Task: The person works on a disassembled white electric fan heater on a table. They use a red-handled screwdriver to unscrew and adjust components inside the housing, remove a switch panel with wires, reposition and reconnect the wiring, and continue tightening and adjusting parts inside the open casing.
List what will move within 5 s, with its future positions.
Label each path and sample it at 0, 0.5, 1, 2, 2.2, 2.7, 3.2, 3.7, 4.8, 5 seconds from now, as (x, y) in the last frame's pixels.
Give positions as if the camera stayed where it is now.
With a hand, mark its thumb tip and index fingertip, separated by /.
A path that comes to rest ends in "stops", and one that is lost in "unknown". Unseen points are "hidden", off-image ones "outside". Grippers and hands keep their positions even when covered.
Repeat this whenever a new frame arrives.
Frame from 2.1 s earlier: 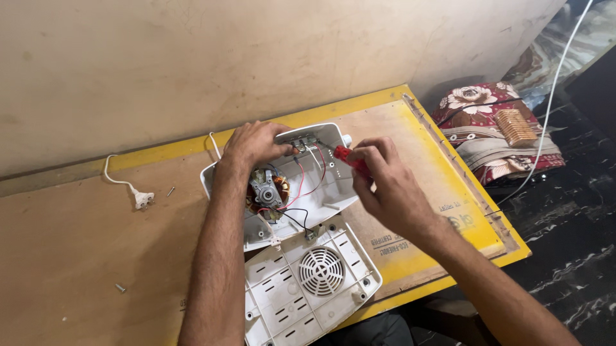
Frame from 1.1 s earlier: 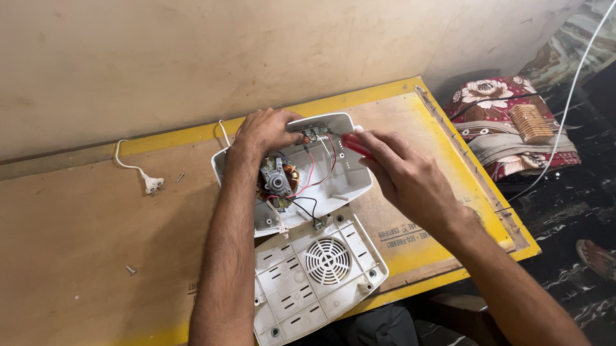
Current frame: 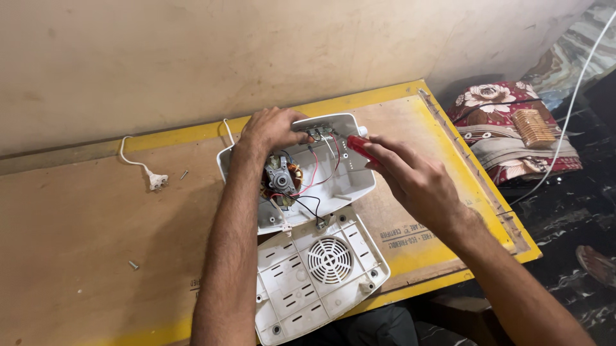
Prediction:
right hand: (370, 167)/(365, 143) (371, 168)/(376, 139) (381, 161)/(378, 132) (375, 153)/(376, 136) (378, 159)/(379, 147) (381, 160)/(385, 148) (373, 162)/(376, 148) (386, 157)/(381, 142) (365, 162)/(373, 142) (367, 164)/(379, 150)

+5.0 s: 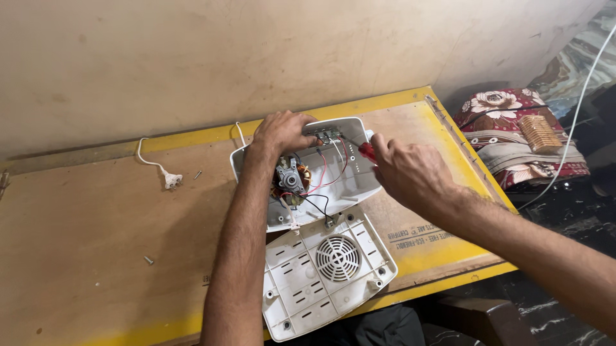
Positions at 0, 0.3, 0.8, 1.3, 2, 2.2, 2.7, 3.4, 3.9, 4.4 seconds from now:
right hand: (375, 166)/(387, 153) (382, 162)/(387, 150) (373, 161)/(389, 156) (369, 157)/(389, 156) (368, 153)/(386, 147) (381, 149)/(384, 140) (383, 154)/(385, 144) (377, 162)/(381, 147) (381, 162)/(379, 150) (375, 147)/(372, 159)

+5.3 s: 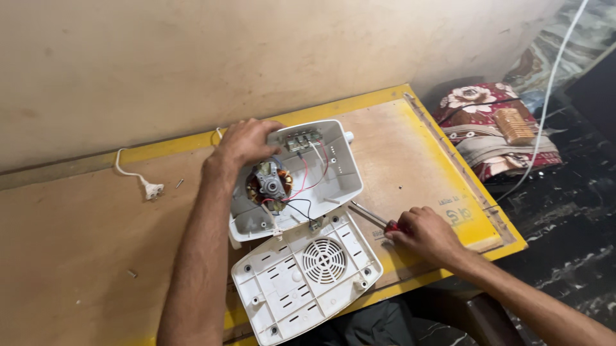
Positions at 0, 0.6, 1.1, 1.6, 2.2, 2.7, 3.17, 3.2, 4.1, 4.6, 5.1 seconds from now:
red-handled screwdriver: (390, 227) (374, 231) stops
white appliance housing with motor: (294, 180) (297, 177) (297, 177) (301, 177) (301, 177) (301, 177) (306, 176) stops
left hand: (279, 153)/(282, 128) (278, 144)/(289, 128) (282, 145)/(289, 133) (285, 147)/(290, 135) (295, 147)/(291, 132) (283, 141)/(293, 132) (281, 136)/(295, 130) (282, 136)/(295, 130) (284, 136)/(295, 130) (287, 138)/(296, 130) (287, 144)/(293, 135)
right hand: (394, 234)/(406, 227) (410, 189)/(409, 182) (404, 186)/(400, 178) (318, 155)/(315, 149) (321, 149)/(319, 143) (310, 155)/(308, 148) (300, 151)/(300, 147) (300, 151)/(300, 147) (304, 151)/(300, 142) (303, 155)/(298, 145) (301, 157)/(290, 140)

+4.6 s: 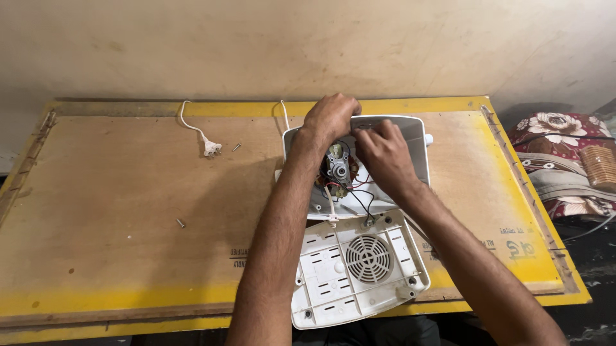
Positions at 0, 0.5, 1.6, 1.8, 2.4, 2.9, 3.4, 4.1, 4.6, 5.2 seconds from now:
red-handled screwdriver: (421, 235) (421, 235) (421, 235) (421, 235) (421, 235) (421, 235) (421, 235) (436, 250) (428, 260) (425, 254)
small dark screw: hidden hidden hidden hidden hidden (367, 111) (370, 112) (359, 181) (363, 191) (371, 185)
left hand: (344, 125)/(355, 119) (344, 132)/(351, 124) (329, 126)/(352, 118) (336, 129)/(349, 120) (354, 138)/(349, 119) (364, 113)/(367, 101) (366, 116)/(367, 107) (350, 183)/(357, 182) (360, 183)/(369, 184) (365, 180)/(374, 187)
right hand: (359, 147)/(357, 136) (356, 148)/(351, 128) (354, 133)/(352, 123) (369, 127)/(377, 109) (368, 126)/(373, 111) (369, 116)/(375, 97) (380, 110)/(381, 103) (432, 254)/(437, 242) (431, 274)/(422, 236) (426, 266)/(415, 237)

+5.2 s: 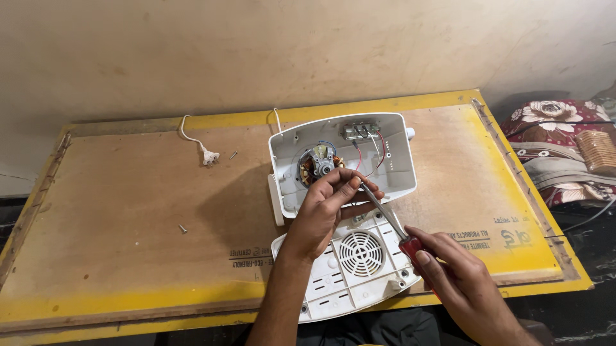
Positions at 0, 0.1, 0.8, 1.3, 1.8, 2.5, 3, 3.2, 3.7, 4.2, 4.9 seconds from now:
red-handled screwdriver: (407, 242) (405, 240) (377, 214) (376, 207) (373, 197) (363, 191) (362, 179) (359, 180) (358, 178) (354, 178) (352, 179)
small dark screw: (361, 182) (362, 177) (360, 150) (354, 143) (353, 144) (345, 141) hidden hidden hidden hidden hidden
left hand: (354, 177)/(364, 183) (354, 176)/(365, 183) (354, 151)/(363, 153) (351, 154)/(358, 145) (318, 118)/(318, 104) (320, 128)/(324, 122) (320, 132)/(325, 120) (320, 134)/(325, 121) (319, 137)/(325, 120) (340, 153)/(334, 148) (340, 160)/(336, 142)
right hand: (420, 258)/(409, 230) (420, 253)/(407, 231) (384, 226)/(371, 218) (384, 215)/(369, 211) (384, 199)/(370, 204) (374, 192)/(361, 202) (375, 178)/(363, 188) (373, 178)/(360, 187) (370, 176)/(358, 187) (367, 179)/(353, 184) (361, 181)/(348, 187)

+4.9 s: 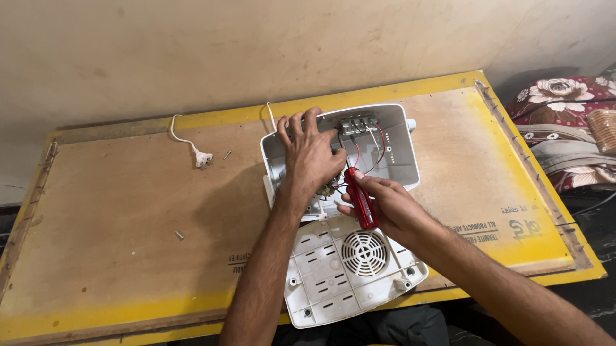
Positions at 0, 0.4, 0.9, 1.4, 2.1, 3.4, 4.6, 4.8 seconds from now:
red-handled screwdriver: (352, 176) (350, 176) (357, 167) (364, 164) (363, 173) (412, 159) (432, 214) (435, 222)
left hand: (339, 153)/(334, 135) (340, 155)/(333, 137) (333, 154)/(348, 142) (348, 155)/(352, 144) (333, 150)/(334, 141) (327, 137)/(336, 123) (334, 146)/(340, 130) (336, 145)/(343, 128)
right hand: (361, 174)/(348, 182) (360, 172)/(346, 183) (373, 166)/(357, 170) (370, 222)/(380, 169) (376, 215)/(381, 182) (446, 182)/(460, 164) (415, 226)/(402, 213) (367, 213)/(365, 210)

